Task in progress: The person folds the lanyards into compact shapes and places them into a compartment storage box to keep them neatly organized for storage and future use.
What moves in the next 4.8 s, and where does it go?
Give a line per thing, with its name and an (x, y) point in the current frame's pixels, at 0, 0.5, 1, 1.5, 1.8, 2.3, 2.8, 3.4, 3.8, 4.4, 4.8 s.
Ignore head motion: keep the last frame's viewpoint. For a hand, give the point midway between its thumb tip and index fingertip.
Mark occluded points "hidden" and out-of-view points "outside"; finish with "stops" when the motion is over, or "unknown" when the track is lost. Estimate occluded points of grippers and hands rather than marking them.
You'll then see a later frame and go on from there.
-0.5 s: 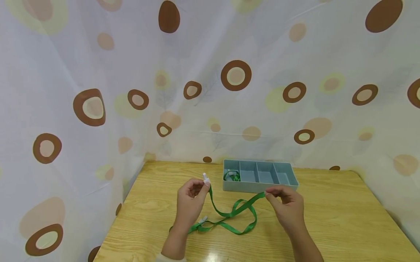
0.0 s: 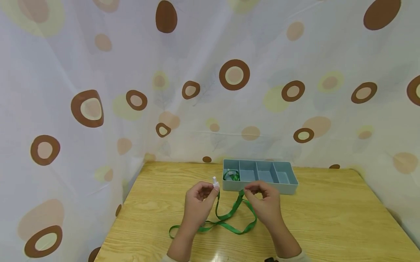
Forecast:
green lanyard with white clip: (226, 215) (227, 208) (226, 209) (224, 207) (225, 207) (223, 205) (226, 207) stops
left hand: (223, 186) (231, 191) stops
right hand: (248, 187) (238, 188) (234, 186) (235, 186) (234, 187) (235, 188) (234, 190) stops

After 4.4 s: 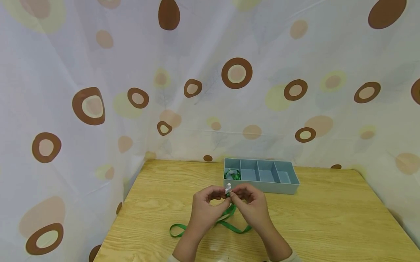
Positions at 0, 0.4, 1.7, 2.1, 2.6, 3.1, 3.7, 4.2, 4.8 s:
green lanyard with white clip: (230, 206) (230, 205) (226, 202) (224, 198) (226, 197) (224, 197) (226, 196) (228, 196) (230, 196)
left hand: (234, 192) (232, 191) (228, 187) (220, 182) (215, 182) (208, 181) stops
right hand: (235, 190) (234, 192) (228, 204) (230, 204) (238, 202) (244, 206) (256, 207) (260, 206) (266, 204)

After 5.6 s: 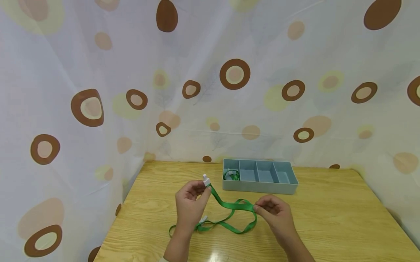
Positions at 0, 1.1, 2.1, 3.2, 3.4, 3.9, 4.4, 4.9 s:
green lanyard with white clip: (228, 205) (227, 206) (231, 200) (233, 201) (233, 201) (234, 203) (234, 207) (235, 210)
left hand: (214, 184) (231, 195) (236, 197) stops
right hand: (258, 203) (240, 196) (239, 196) (239, 198) stops

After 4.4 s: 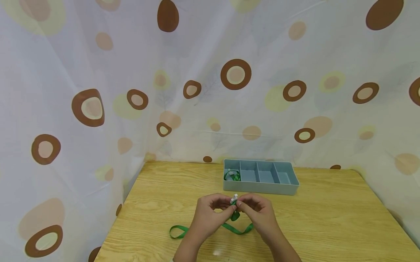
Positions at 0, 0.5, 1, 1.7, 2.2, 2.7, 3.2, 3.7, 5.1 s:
green lanyard with white clip: (235, 207) (236, 210) (236, 209) (240, 202) (240, 205) (238, 207) (231, 208) (228, 202) (232, 207)
left hand: (240, 201) (239, 200) (237, 197) (237, 199) (238, 198) (237, 197) (236, 196) (231, 192) (235, 193)

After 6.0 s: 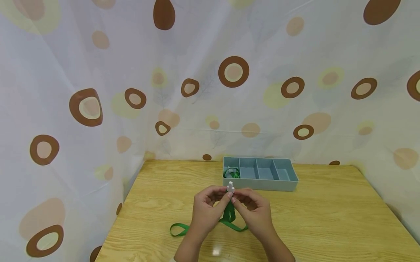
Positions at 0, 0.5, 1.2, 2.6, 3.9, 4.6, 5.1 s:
green lanyard with white clip: (230, 205) (221, 196) (219, 192) (215, 191) stops
left hand: (235, 189) (224, 181) (220, 179) (212, 176) (216, 177) stops
right hand: (236, 194) (229, 203) (222, 204) stops

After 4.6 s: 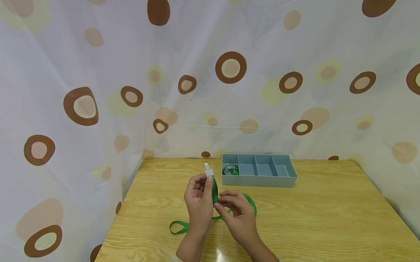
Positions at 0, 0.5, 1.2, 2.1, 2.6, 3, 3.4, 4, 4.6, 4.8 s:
green lanyard with white clip: (214, 188) (215, 187) (213, 188) (218, 195) (220, 193) (223, 194) (224, 193) stops
left hand: (215, 175) (216, 175) (214, 174) (218, 178) (220, 179) (223, 182) (226, 186) (230, 188) stops
right hand: (221, 201) (221, 199) (216, 204) (229, 214) (228, 209) (230, 202) (230, 198) (231, 194) stops

